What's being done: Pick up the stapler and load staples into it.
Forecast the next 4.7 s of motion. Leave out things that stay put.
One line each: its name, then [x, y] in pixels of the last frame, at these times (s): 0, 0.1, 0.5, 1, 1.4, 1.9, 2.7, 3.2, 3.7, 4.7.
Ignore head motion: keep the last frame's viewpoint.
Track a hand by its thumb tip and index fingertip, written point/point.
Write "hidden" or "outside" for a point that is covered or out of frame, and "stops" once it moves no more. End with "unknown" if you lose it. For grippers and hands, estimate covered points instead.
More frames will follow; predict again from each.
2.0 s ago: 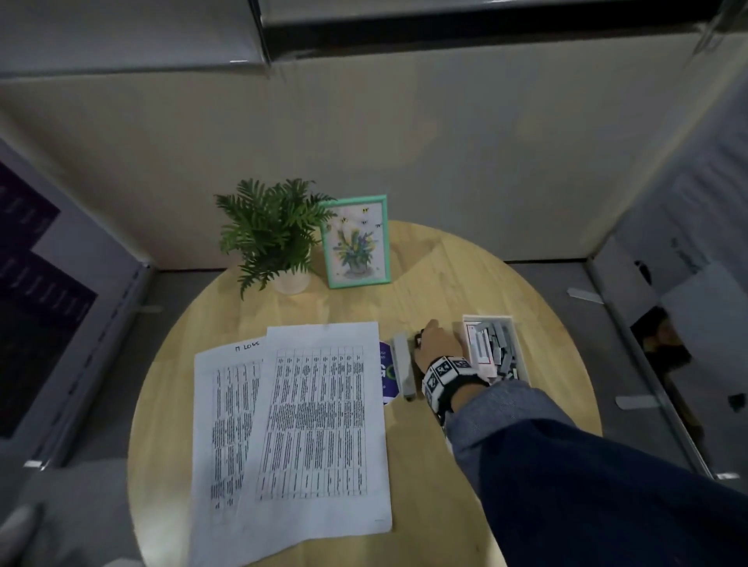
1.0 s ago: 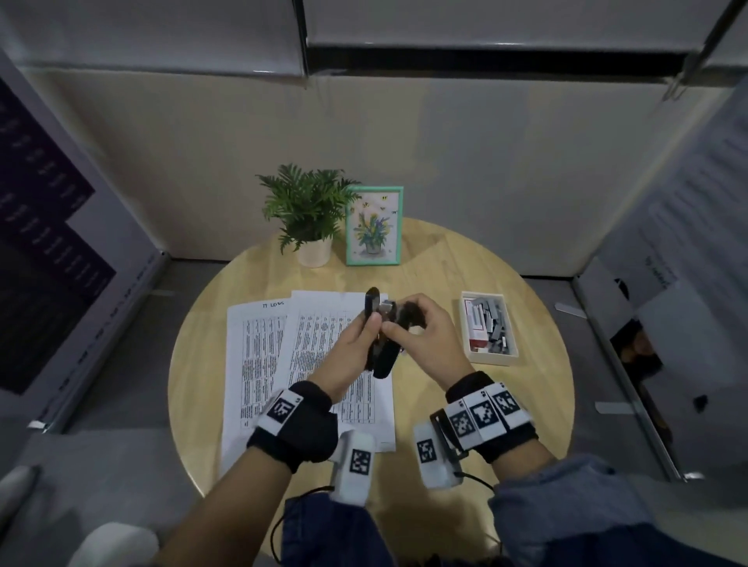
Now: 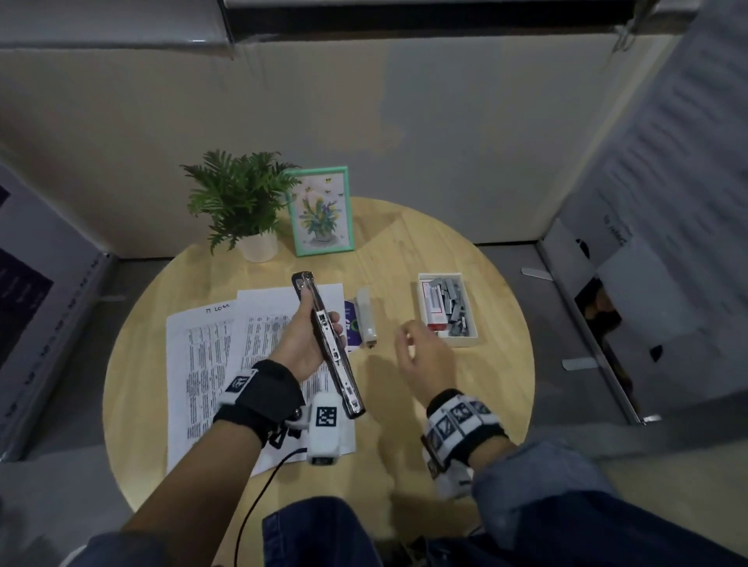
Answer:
black stapler: [328, 344] [339, 343] [357, 339] [360, 339] [367, 345] [365, 349] stops
strip of staples: hidden hidden hidden hidden [446, 277] [363, 290] stops
left hand: [306, 286]/[332, 311] [320, 284]/[344, 308] [342, 284]/[365, 306] [348, 285]/[368, 306] [356, 296]/[377, 310] [354, 290]/[379, 307] [352, 295]/[383, 304] [354, 295]/[384, 308] stops
right hand: [399, 333]/[395, 338] [445, 318]/[442, 324] [456, 282]/[461, 289] [451, 280]/[455, 289] [447, 277]/[450, 279] [365, 290]/[360, 275] [365, 292]/[357, 278] [367, 292]/[358, 278] [368, 291]/[358, 278] [363, 287]/[370, 279]

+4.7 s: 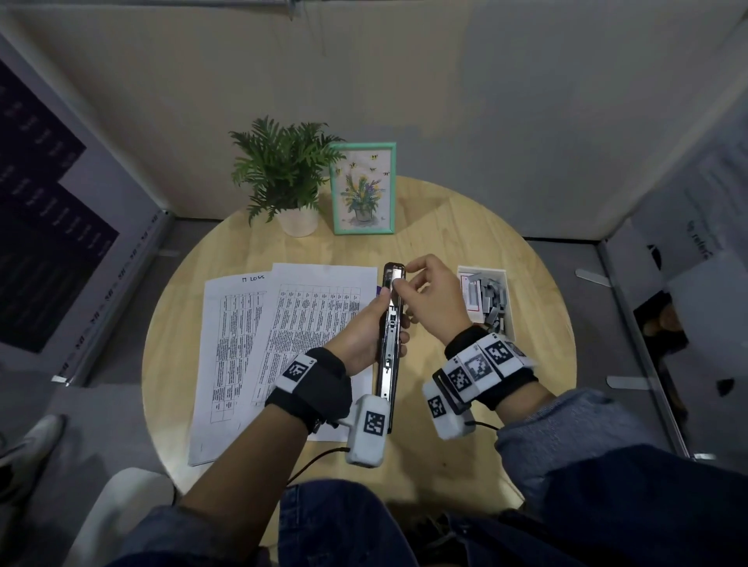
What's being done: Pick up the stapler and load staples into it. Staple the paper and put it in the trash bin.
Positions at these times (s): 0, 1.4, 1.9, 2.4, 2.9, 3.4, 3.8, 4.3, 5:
black stapler: [389, 347] [439, 315] [380, 351] [399, 330] [384, 324] [373, 308] [370, 313] [392, 309] [393, 311]
printed paper sheets: [312, 338] [312, 338] [319, 349] [313, 342] [287, 364] [287, 365] [288, 378] [302, 355] [306, 351]
left hand: [386, 285]/[414, 307] [339, 330]/[351, 332] [268, 322]/[245, 316] [263, 311]/[268, 303] [238, 291]/[254, 283] [295, 291]/[266, 314] [322, 291]/[308, 309] [337, 269]/[335, 284] [344, 282]/[342, 294]
right hand: [395, 278]/[404, 270] [454, 269]/[426, 293] [362, 284]/[360, 339] [374, 310]/[393, 301] [366, 304]/[373, 305] [347, 282]/[356, 271] [335, 289]/[348, 272] [358, 281]/[375, 264] [376, 250]/[379, 301]

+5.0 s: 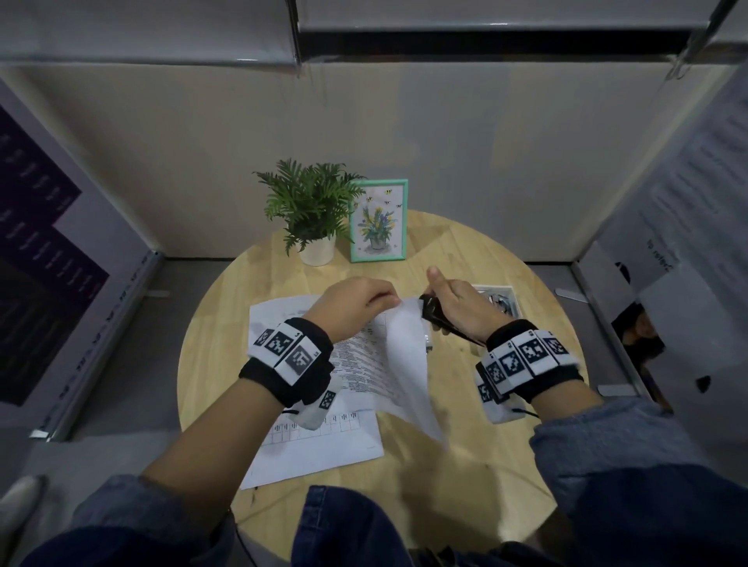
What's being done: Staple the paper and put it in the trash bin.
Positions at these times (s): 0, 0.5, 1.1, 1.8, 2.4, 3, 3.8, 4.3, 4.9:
black stapler: [444, 318] [427, 325] [420, 325] [405, 347] [395, 330] [406, 338] stops
printed paper sheets: [362, 362] [357, 368] [365, 371] [320, 334] [303, 331] [354, 365] [509, 489] outside hidden
left hand: [398, 295]/[393, 307] [398, 302]/[389, 312] [406, 305]/[401, 315] [323, 281]/[326, 293] [313, 285]/[314, 298] [366, 278]/[366, 291] [454, 376]/[470, 424] [662, 430]/[586, 420] outside
right hand: [428, 265]/[424, 312] [407, 275]/[403, 321] [416, 282]/[417, 322] [385, 326]/[395, 321] [379, 299]/[398, 305] [367, 299]/[371, 311] [515, 328]/[492, 337] outside outside

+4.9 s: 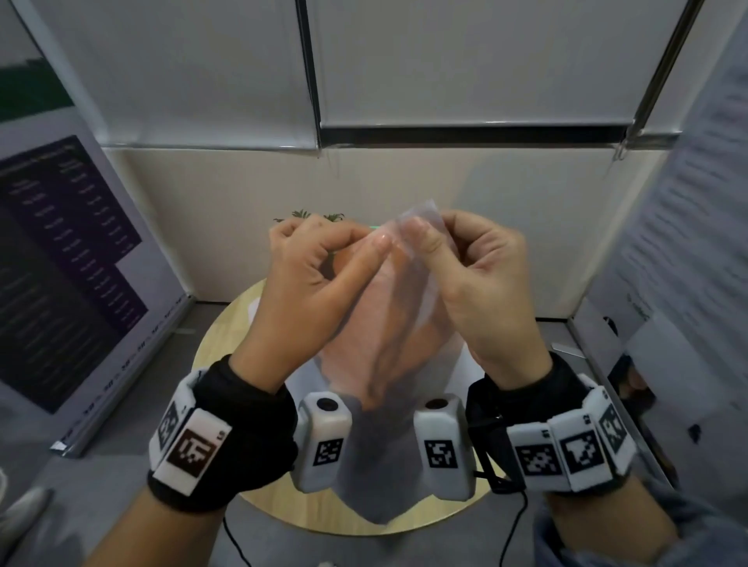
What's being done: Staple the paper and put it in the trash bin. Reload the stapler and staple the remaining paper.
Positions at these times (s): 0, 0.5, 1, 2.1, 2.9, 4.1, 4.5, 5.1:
black stapler: [381, 348] [381, 348] [381, 348] [381, 348] [381, 348] [369, 333] [347, 324] [358, 328]
printed paper sheets: [383, 362] [342, 373] [155, 377] [215, 429] hidden hidden hidden hidden
left hand: [387, 233]/[397, 212] [337, 261]/[335, 279] [82, 313]/[82, 326] [199, 418]/[208, 414] [171, 357]/[184, 357] [260, 425]/[273, 392] [342, 313]/[345, 304] [353, 314]/[364, 312]
right hand: [407, 223]/[397, 232] [355, 250]/[353, 256] [245, 366]/[264, 370] [259, 433]/[281, 418] [266, 415]/[271, 400] [370, 338]/[379, 336] [341, 324]/[343, 314] [355, 321]/[360, 313]

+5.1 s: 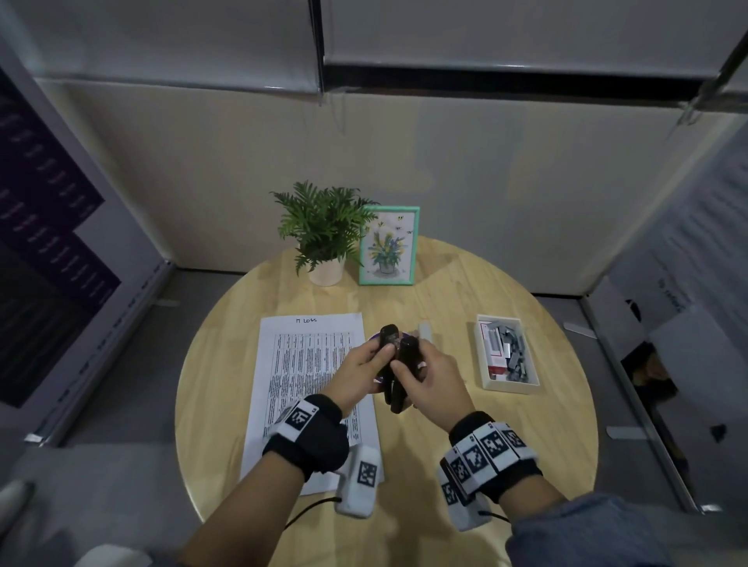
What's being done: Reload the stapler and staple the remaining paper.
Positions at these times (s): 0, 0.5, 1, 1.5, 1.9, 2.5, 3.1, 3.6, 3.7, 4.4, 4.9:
black stapler: [397, 368] [390, 375] [411, 365] [409, 360] stops
white stapler: [425, 334] [427, 346] [447, 337] [410, 323] [386, 351] [391, 347] [400, 381] [415, 381] [417, 385] [424, 394] [423, 396]
strip of staples: hidden hidden hidden hidden hidden hidden hidden [464, 296] [446, 301] [438, 317] [435, 322]
left hand: [390, 346]/[402, 341] [389, 330]/[388, 355] [398, 333]/[393, 338] [391, 287]/[416, 297] [358, 294]/[388, 311] [386, 291]/[398, 311] [401, 335]/[406, 341] [425, 339]/[428, 343] [432, 342]/[434, 346] [440, 347]/[441, 347] [438, 348]/[442, 346]
right hand: [394, 360]/[399, 345] [420, 345]/[433, 345] [442, 343]/[454, 349] [401, 321]/[413, 308] [387, 389]/[392, 370] [458, 371]/[448, 343] [514, 348]/[516, 348] [466, 294]/[466, 286] [449, 298]/[452, 289] [443, 313]/[442, 306] [438, 324]/[438, 316]

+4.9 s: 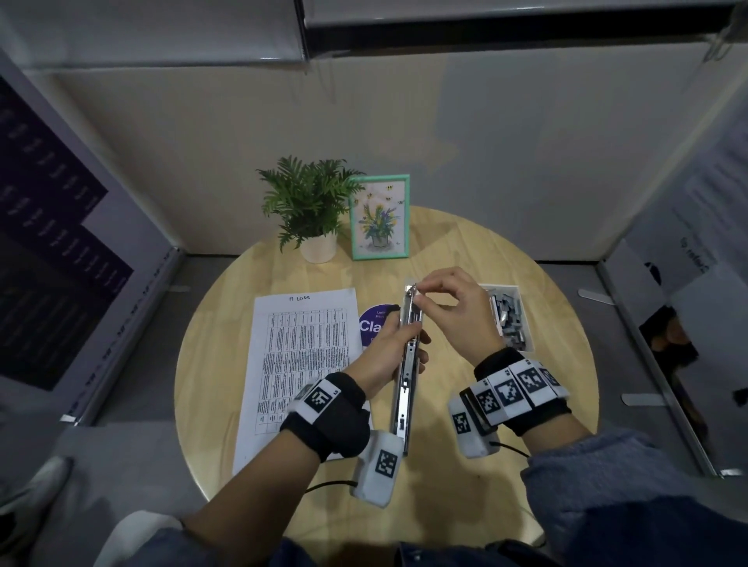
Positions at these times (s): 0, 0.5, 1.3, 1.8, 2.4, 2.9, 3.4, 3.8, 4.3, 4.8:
white stapler: [407, 368] [404, 368] [399, 342] [412, 356] [372, 385] [361, 285] [394, 307] [398, 317] [390, 302] [350, 321]
printed paper with handwritten heading: [300, 372] [300, 372] [300, 372] [300, 372] [311, 389] [310, 375] [309, 348] [310, 346] [286, 349] [287, 384]
left hand: [419, 320]/[423, 318] [407, 314]/[423, 322] [389, 331]/[413, 338] [336, 336]/[343, 331] [258, 351]/[247, 359] [293, 317]/[295, 303] [331, 262]/[327, 285] [327, 260]/[320, 288] [304, 262]/[280, 291] [327, 315]/[304, 333]
right hand: [417, 295]/[418, 287] [417, 286]/[423, 295] [414, 284]/[394, 301] [427, 298]/[407, 318] [368, 333]/[367, 356] [326, 270]/[329, 260] [359, 247]/[357, 249] [363, 252]/[359, 259] [385, 210]/[381, 257] [323, 272]/[351, 327]

